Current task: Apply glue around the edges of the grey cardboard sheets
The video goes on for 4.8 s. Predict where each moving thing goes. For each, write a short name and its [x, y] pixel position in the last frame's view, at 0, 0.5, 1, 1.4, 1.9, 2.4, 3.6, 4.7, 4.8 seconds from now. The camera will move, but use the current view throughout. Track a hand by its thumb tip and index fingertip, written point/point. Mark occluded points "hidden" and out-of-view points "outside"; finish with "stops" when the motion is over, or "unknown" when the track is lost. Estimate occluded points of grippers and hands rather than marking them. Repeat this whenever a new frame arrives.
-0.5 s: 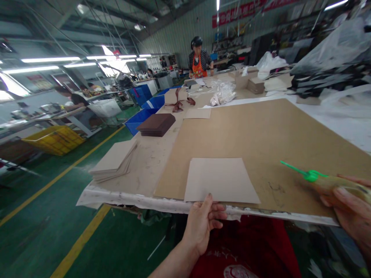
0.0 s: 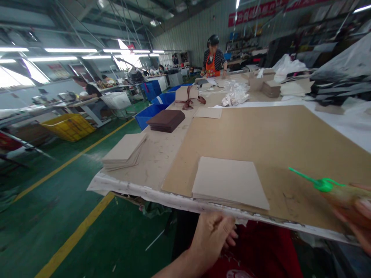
glue bottle with green nozzle: [348, 200] [249, 171] [224, 176] [222, 174] [221, 166] [222, 152] [269, 149] [276, 149] [280, 149]
left hand: [231, 211]/[234, 230] [239, 205]/[231, 184] [240, 206]/[231, 186] [240, 205]/[232, 188] [240, 206]/[232, 188] [239, 206]/[232, 188] [236, 203]/[231, 187] [234, 201]/[231, 186] [234, 201]/[231, 187]
right hand: [345, 197]/[357, 192] [243, 176]/[247, 163] [220, 180]/[219, 171] [219, 179]/[217, 171] [219, 170]/[217, 163] [218, 156]/[220, 150] [261, 153]/[267, 145] [267, 153]/[272, 145] [270, 154]/[275, 146]

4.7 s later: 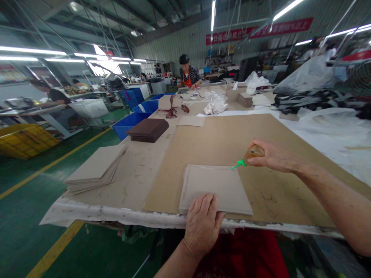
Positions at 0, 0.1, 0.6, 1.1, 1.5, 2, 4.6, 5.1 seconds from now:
glue bottle with green nozzle: [253, 155] [257, 155] [262, 163] [268, 169] [285, 189] [295, 201] hidden [312, 190]
left hand: [221, 212]/[217, 196] [221, 212]/[218, 197] [220, 211]/[217, 197] [220, 211]/[217, 196] [220, 211]/[218, 196] [220, 211]/[218, 196] [186, 147]/[186, 143] [211, 214]/[216, 201]
right hand: [247, 160]/[250, 152] [249, 160]/[253, 152] [255, 169]/[256, 160] [260, 176]/[260, 165] [276, 196]/[272, 184] [289, 210]/[283, 194] unknown

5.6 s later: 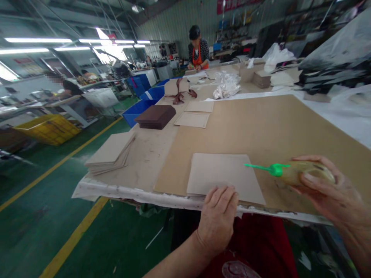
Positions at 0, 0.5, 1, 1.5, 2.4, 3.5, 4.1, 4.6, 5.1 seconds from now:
glue bottle with green nozzle: [303, 174] [220, 176] [215, 181] [215, 172] [216, 147] [247, 143] [258, 143] [276, 150] [293, 170]
left hand: [234, 208]/[238, 196] [244, 206]/[246, 197] [242, 205]/[246, 195] [244, 207]/[244, 200] [243, 206]/[244, 198] [242, 205]/[245, 196] [240, 202]/[244, 196] stops
right hand: [295, 174]/[295, 162] [216, 182]/[214, 171] [212, 187]/[210, 177] [212, 175]/[210, 167] [211, 151]/[213, 144] [241, 150]/[244, 142] [251, 150]/[254, 142] [267, 156]/[269, 148] [284, 178]/[282, 167]

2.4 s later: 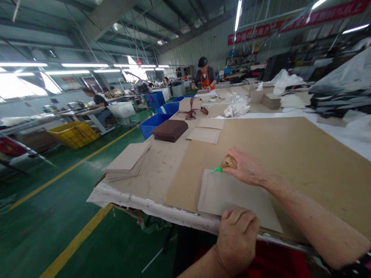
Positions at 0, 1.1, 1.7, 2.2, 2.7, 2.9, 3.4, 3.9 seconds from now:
glue bottle with green nozzle: [229, 164] [261, 162] [272, 164] [293, 173] [313, 196] [310, 194] [327, 209] [343, 225]
left hand: [259, 231]/[259, 222] [257, 229]/[260, 220] [255, 226]/[259, 219] [252, 225]/[259, 220] stops
right hand: [224, 168]/[226, 161] [254, 169]/[257, 161] [266, 170]/[269, 162] [283, 178]/[285, 170] [304, 203]/[301, 191] [301, 199]/[299, 188] [313, 214]/[308, 199] [332, 235]/[324, 215]

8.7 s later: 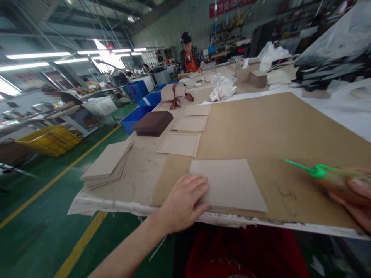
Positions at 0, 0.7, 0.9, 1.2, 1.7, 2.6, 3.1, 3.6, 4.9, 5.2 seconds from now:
glue bottle with green nozzle: [342, 182] [257, 190] [228, 190] [216, 193] [214, 177] [212, 158] [223, 152] [227, 153] [278, 153] [289, 164]
left hand: [210, 205]/[214, 187] [240, 230]/[245, 210] [241, 230]/[243, 209] [243, 231]/[244, 210] [243, 230]/[244, 210] [241, 226]/[243, 210] [240, 226]/[243, 211] [239, 225]/[243, 210] stops
right hand: [349, 173]/[343, 175] [250, 198]/[249, 179] [223, 196]/[219, 182] [212, 199]/[209, 187] [211, 182]/[209, 174] [208, 164]/[209, 155] [218, 158]/[220, 150] [222, 158]/[223, 149] [269, 159]/[274, 151] [278, 171]/[278, 161]

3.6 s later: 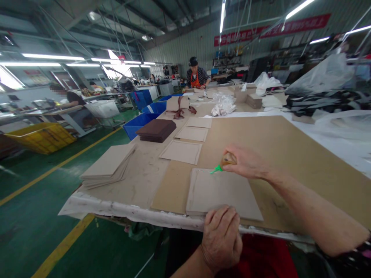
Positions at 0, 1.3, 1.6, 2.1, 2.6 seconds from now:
glue bottle with green nozzle: [228, 161] [272, 165] [282, 175] [274, 170] [301, 196]
right hand: [224, 166]/[225, 158] [265, 170]/[269, 163] [272, 181]/[272, 172] [269, 175]/[270, 167] [293, 205]/[289, 191]

